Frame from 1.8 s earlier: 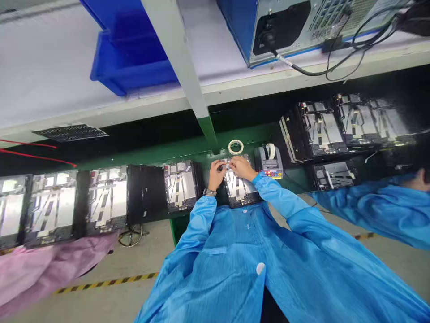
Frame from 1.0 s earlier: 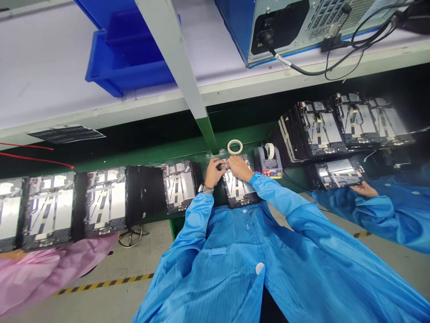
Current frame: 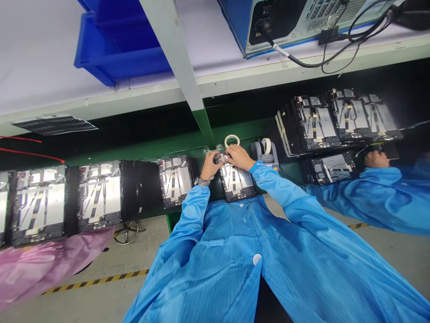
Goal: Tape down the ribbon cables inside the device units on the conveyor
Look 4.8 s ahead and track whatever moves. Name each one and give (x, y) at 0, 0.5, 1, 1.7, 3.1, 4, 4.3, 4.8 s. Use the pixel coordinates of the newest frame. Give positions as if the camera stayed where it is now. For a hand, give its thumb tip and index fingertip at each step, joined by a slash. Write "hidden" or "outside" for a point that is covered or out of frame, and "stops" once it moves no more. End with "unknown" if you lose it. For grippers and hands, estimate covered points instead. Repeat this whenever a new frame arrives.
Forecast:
silver and black device unit: (236, 178) (236, 175) (228, 176) (174, 180) stops
left hand: (223, 163)/(220, 152) (223, 180)/(218, 173) (213, 188)/(209, 181) (163, 191)/(160, 187) (236, 166)/(232, 161) (244, 159)/(239, 151) stops
right hand: (226, 158)/(227, 155) (250, 177)/(250, 170) (241, 184)/(239, 170) (272, 178)/(271, 180) (265, 178)/(271, 180) (246, 157)/(245, 138) stops

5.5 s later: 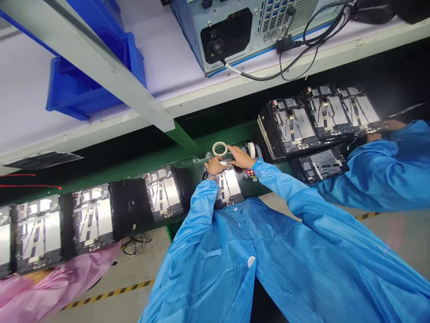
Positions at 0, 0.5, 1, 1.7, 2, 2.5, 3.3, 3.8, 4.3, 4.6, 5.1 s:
small strip of white tape: hidden hidden hidden hidden (229, 143) (235, 145) (207, 162) (202, 166) hidden hidden hidden
left hand: (228, 167)/(222, 161) (228, 167)/(222, 160) (228, 168)/(222, 161) (229, 168)/(222, 161) (228, 167)/(222, 161) (228, 165)/(221, 158) (211, 178)/(206, 171) (209, 175)/(208, 172) stops
right hand: (230, 161)/(226, 146) (233, 167)/(222, 157) (230, 167)/(222, 153) (229, 166)/(222, 148) (231, 163)/(231, 143) (233, 156)/(235, 145) (215, 176)/(208, 163) (213, 170)/(202, 166) stops

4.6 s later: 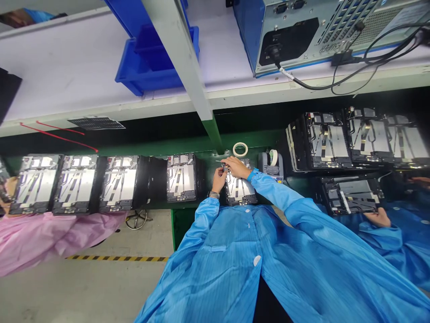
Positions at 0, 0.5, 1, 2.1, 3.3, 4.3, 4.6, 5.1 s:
silver and black device unit: (240, 183) (240, 183) (240, 183) (240, 183) (240, 183) (238, 182) (237, 181) (180, 178)
left hand: (227, 170)/(225, 168) (227, 170)/(224, 169) (227, 170)/(224, 168) (226, 171)/(224, 165) (227, 170)/(228, 168) (226, 173)/(219, 165) (232, 187)/(225, 179) (162, 183)/(164, 176)
right hand: (230, 167)/(221, 162) (230, 167)/(221, 163) (232, 168)/(224, 163) (233, 173)/(230, 170) (235, 174)/(230, 171) (251, 183)/(253, 176) (249, 188)/(249, 181) (192, 194)/(194, 177)

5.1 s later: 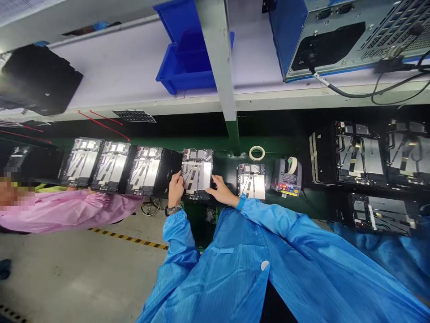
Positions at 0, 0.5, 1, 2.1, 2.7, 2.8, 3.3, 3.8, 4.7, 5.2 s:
small strip of white tape: hidden hidden (285, 194) (294, 193) hidden hidden hidden hidden (266, 148) (268, 156)
left hand: (181, 175)/(183, 169) (185, 174)/(186, 170) (217, 173)/(218, 170) (262, 175)/(257, 164) (260, 169)/(261, 162) (260, 169)/(260, 161) stops
right hand: (207, 189)/(210, 174) (205, 185)/(208, 174) (285, 197)/(287, 200) (286, 197)/(294, 194) (266, 166)/(267, 153) (264, 168)/(265, 154) (264, 169)/(264, 154) (266, 170)/(260, 157) (263, 170)/(266, 147) (266, 168)/(269, 158)

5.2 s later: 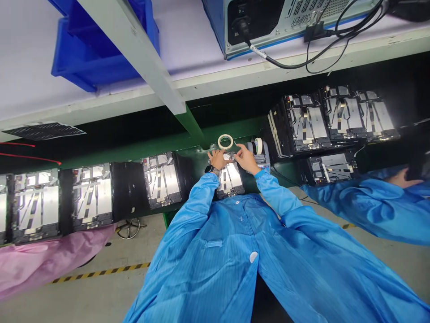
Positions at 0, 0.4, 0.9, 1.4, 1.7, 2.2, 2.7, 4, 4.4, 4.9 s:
small strip of white tape: (234, 144) (216, 158) hidden hidden hidden (215, 165) (213, 169) (214, 169) (213, 167) (217, 165)
left hand: (232, 159)/(227, 153) (206, 163)/(205, 159) (212, 168)/(209, 163) (213, 166)/(211, 163) (213, 166)/(211, 163) (214, 165)/(210, 162) (213, 167)/(210, 160) (213, 166)/(214, 162) stops
right hand: (236, 156)/(236, 146) (222, 170)/(218, 158) (220, 165)/(212, 157) (217, 162)/(207, 156) (218, 163)/(209, 157) (218, 166)/(216, 160) (218, 168)/(215, 165) (217, 165)/(215, 165) (219, 164)/(218, 163) (222, 172)/(217, 168)

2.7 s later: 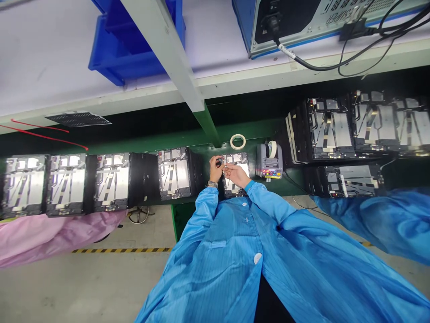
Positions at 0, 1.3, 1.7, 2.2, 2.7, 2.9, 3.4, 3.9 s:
left hand: (223, 165)/(221, 158) (223, 165)/(225, 161) (224, 164)/(225, 161) (225, 164)/(225, 161) (224, 163)/(225, 161) (225, 164)/(224, 160) (222, 165)/(217, 160) (231, 183)/(225, 175)
right hand: (228, 167)/(226, 164) (228, 164)/(225, 164) (230, 163)/(229, 163) (232, 171)/(227, 167) (231, 170)/(226, 167) (232, 166)/(227, 165) (236, 164)/(231, 160) (244, 182)/(248, 170)

